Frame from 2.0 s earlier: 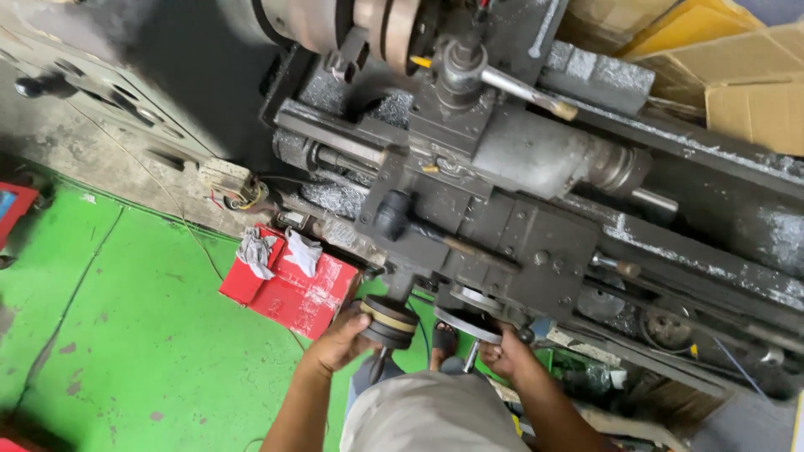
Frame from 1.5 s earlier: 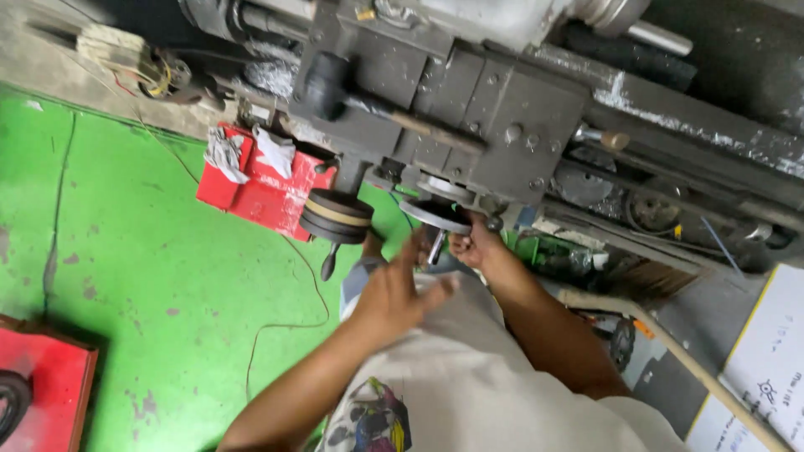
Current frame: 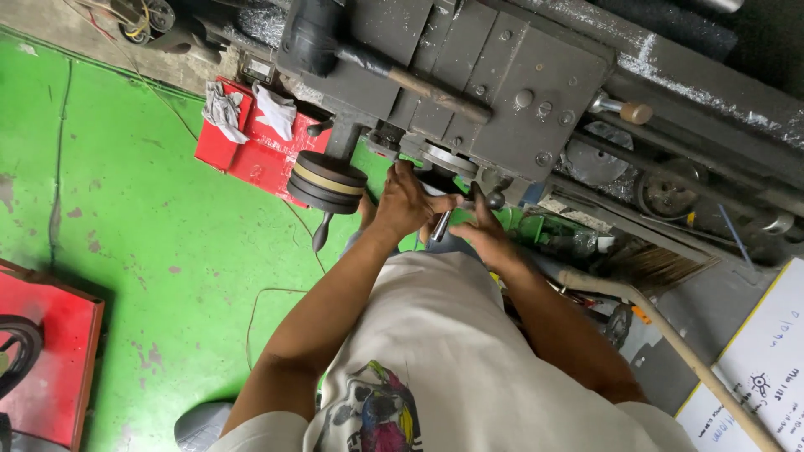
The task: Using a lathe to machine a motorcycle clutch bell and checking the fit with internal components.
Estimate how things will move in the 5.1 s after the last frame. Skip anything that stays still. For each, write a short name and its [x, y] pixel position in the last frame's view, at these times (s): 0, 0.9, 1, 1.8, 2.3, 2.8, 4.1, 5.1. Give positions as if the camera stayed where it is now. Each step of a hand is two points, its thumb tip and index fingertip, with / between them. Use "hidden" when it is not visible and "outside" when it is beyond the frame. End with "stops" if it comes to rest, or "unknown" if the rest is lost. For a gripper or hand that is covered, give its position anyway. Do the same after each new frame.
dark handwheel with brass ring: [327, 183] [337, 188] [337, 187] [342, 186] [340, 182] [339, 182] [344, 184] [336, 181]
left hand: [463, 199]/[412, 172] [374, 225]/[296, 150] [362, 216]/[290, 140] [358, 206]/[293, 148] [352, 206]/[291, 147] [350, 208]/[293, 144] [353, 209]/[301, 147] [349, 209]/[295, 143]
right hand: [452, 229]/[477, 187] [430, 209]/[464, 181] [430, 207]/[464, 180] stops

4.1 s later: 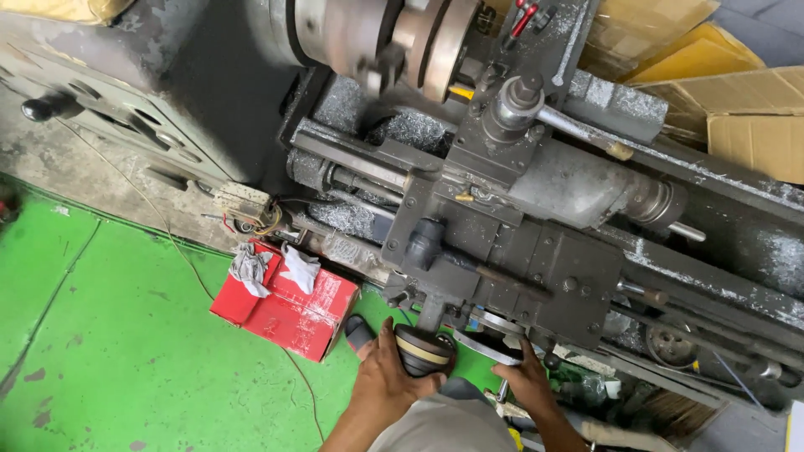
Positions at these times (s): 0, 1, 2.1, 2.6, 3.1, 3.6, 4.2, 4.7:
left hand: [441, 378]/[386, 319] [445, 379]/[385, 317] [419, 364]/[403, 322] [394, 349]/[426, 344] [542, 434]/[498, 371] [519, 376]/[467, 336] stops

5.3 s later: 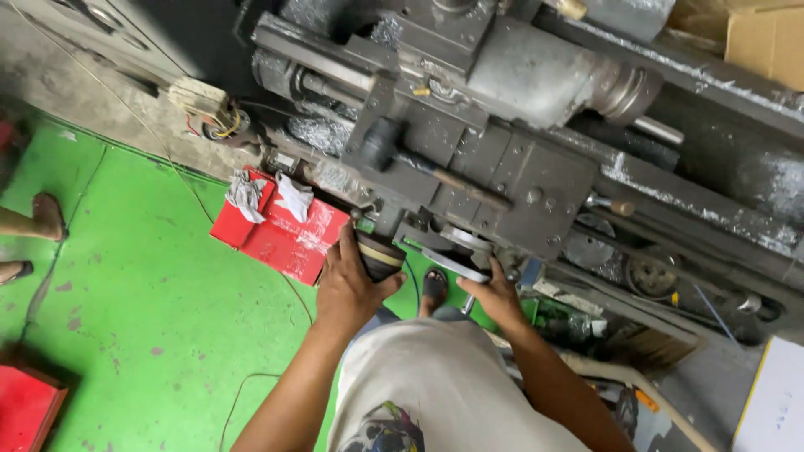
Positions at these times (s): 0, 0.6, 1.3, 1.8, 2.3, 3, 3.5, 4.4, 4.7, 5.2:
left hand: [404, 283]/[346, 224] [394, 264]/[332, 217] [387, 271]/[342, 215] [391, 274]/[346, 215] [391, 276]/[346, 217] [390, 274]/[344, 220] [392, 276]/[344, 218] [385, 266]/[347, 214] [347, 251]/[374, 246] [337, 239]/[401, 250]
right hand: [453, 282]/[488, 256] [467, 280]/[492, 256] [464, 276]/[490, 250] [465, 277]/[490, 255] [466, 276]/[491, 254] [464, 274]/[491, 254] [465, 279]/[492, 255] [463, 272]/[490, 254] [464, 268]/[489, 253] [460, 278]/[493, 256]

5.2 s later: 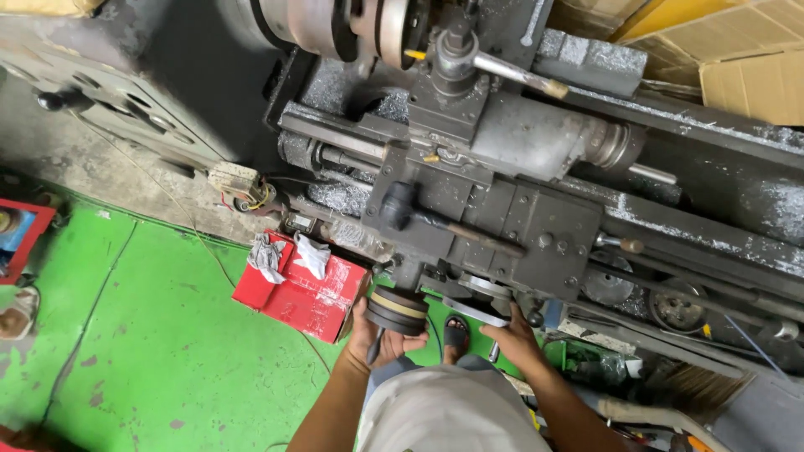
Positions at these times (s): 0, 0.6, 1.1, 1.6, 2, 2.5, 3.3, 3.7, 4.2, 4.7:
left hand: [362, 298]/[424, 303] [472, 382]/[417, 318] [495, 331]/[454, 297] [502, 332]/[456, 303] [502, 333]/[453, 301] [497, 375]/[481, 336] [369, 292]/[368, 290] [430, 336]/[371, 288] [425, 336]/[370, 282] [423, 332]/[371, 279]

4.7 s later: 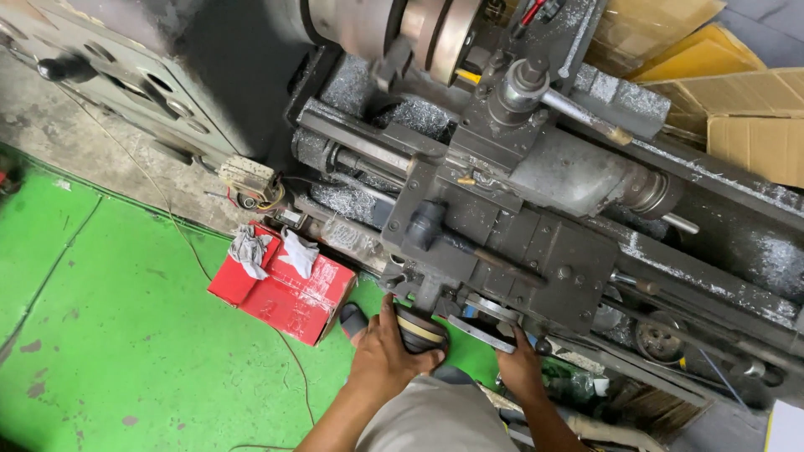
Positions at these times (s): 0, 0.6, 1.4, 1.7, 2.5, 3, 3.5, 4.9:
left hand: [441, 355]/[386, 293] [436, 358]/[383, 293] [436, 355]/[386, 292] [436, 357]/[386, 292] [435, 357]/[386, 293] [437, 356]/[385, 293] [435, 356]/[384, 293] [525, 412]/[491, 355]
right hand: [497, 338]/[509, 323] [499, 340]/[510, 323] [502, 355]/[517, 323] [503, 356]/[516, 323] [503, 356]/[517, 324] [503, 355]/[516, 324] [503, 354]/[516, 323] [492, 349]/[504, 328]

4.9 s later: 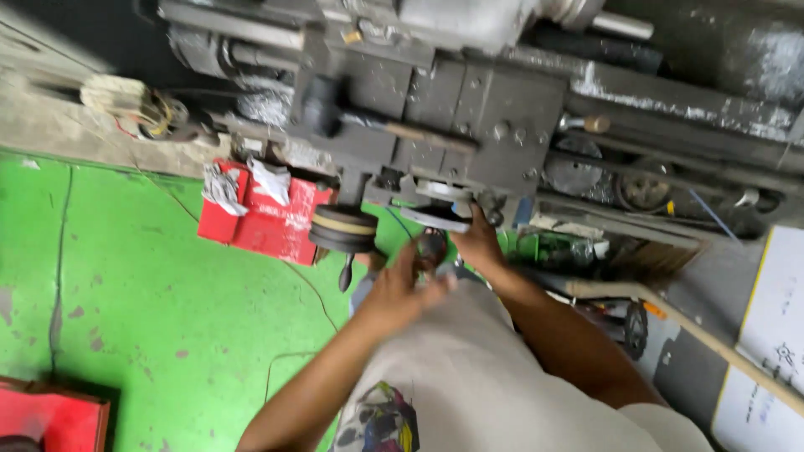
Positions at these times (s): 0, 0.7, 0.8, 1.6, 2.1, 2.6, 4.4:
dark handwheel with brass ring: [343, 230] [343, 230] [343, 230] [343, 230] [343, 230] [343, 230] [387, 222]
left hand: [452, 280]/[427, 233] [460, 234]/[414, 210] [462, 236]/[413, 211] [455, 252]/[408, 211] [410, 249]/[379, 237] [453, 224]/[406, 204] [404, 247]/[377, 216]
right hand: [446, 229]/[461, 206] [451, 230]/[462, 201] [452, 232]/[465, 204] [453, 244]/[449, 248] [424, 245]/[424, 251] [450, 256]/[471, 274] unknown

